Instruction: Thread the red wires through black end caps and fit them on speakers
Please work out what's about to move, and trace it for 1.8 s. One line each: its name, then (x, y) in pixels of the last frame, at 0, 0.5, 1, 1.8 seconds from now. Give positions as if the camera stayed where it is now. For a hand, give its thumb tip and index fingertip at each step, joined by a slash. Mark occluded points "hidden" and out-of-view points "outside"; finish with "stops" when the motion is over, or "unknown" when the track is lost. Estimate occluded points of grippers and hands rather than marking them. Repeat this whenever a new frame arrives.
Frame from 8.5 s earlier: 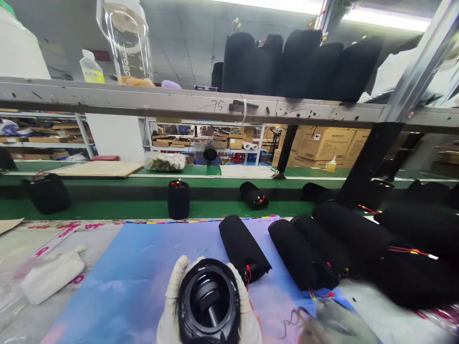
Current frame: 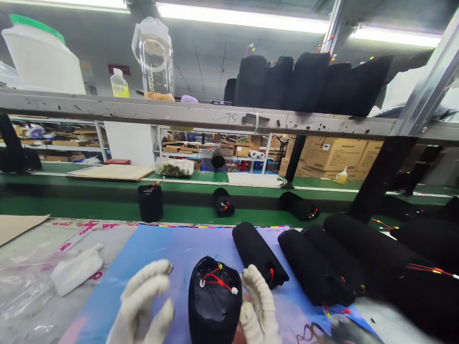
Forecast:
black fabric-covered speaker with red wires: (214, 301) (232, 306) (235, 298) (233, 295)
right hand: (241, 300)/(249, 266) (261, 260)/(247, 246) (237, 322)/(241, 328) outside/(244, 330)

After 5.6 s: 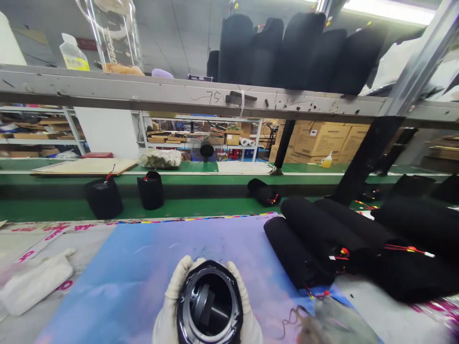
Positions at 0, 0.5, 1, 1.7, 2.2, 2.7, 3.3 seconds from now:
left hand: (192, 289)/(185, 263) (180, 281)/(185, 260) (208, 317)/(184, 258) (204, 313)/(200, 262) (188, 273)/(199, 262) (192, 280)/(202, 265) (182, 283)/(194, 258)

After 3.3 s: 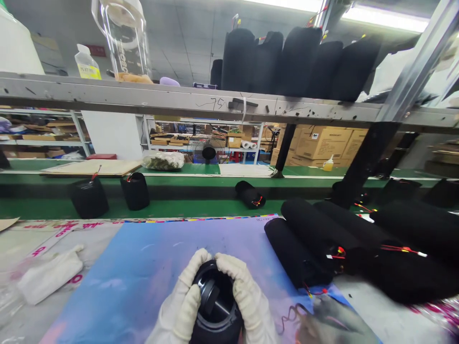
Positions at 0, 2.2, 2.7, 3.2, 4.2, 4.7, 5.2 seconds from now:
black fabric-covered speaker with red wires: (216, 304) (213, 280) (212, 282) (211, 284) (219, 285) (217, 292) (221, 300)
left hand: (188, 277)/(198, 256) (199, 304)/(198, 325) unknown
right hand: (240, 283)/(220, 265) (217, 323)/(223, 314) (273, 308)/(277, 294) (219, 303)/(215, 312) (247, 315)/(250, 256) (208, 308)/(222, 250) (217, 266)/(212, 243)

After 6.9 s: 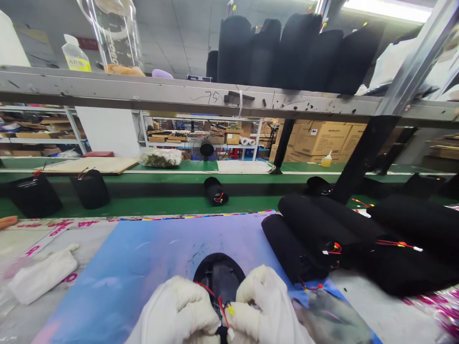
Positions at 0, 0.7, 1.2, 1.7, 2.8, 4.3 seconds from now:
black fabric-covered speaker with red wires: (219, 287) (216, 305) (219, 293) (219, 291) (282, 166) (236, 226)
left hand: (211, 315)/(203, 332) (169, 310)/(151, 290) (199, 267)/(210, 241) (165, 282)/(179, 234) (194, 184)/(189, 177) (230, 215)/(222, 202)
right hand: (222, 304)/(229, 316) (236, 323)/(240, 316) (239, 313)/(247, 262) (206, 314)/(218, 259) (290, 184)/(303, 150) (364, 257)/(359, 240)

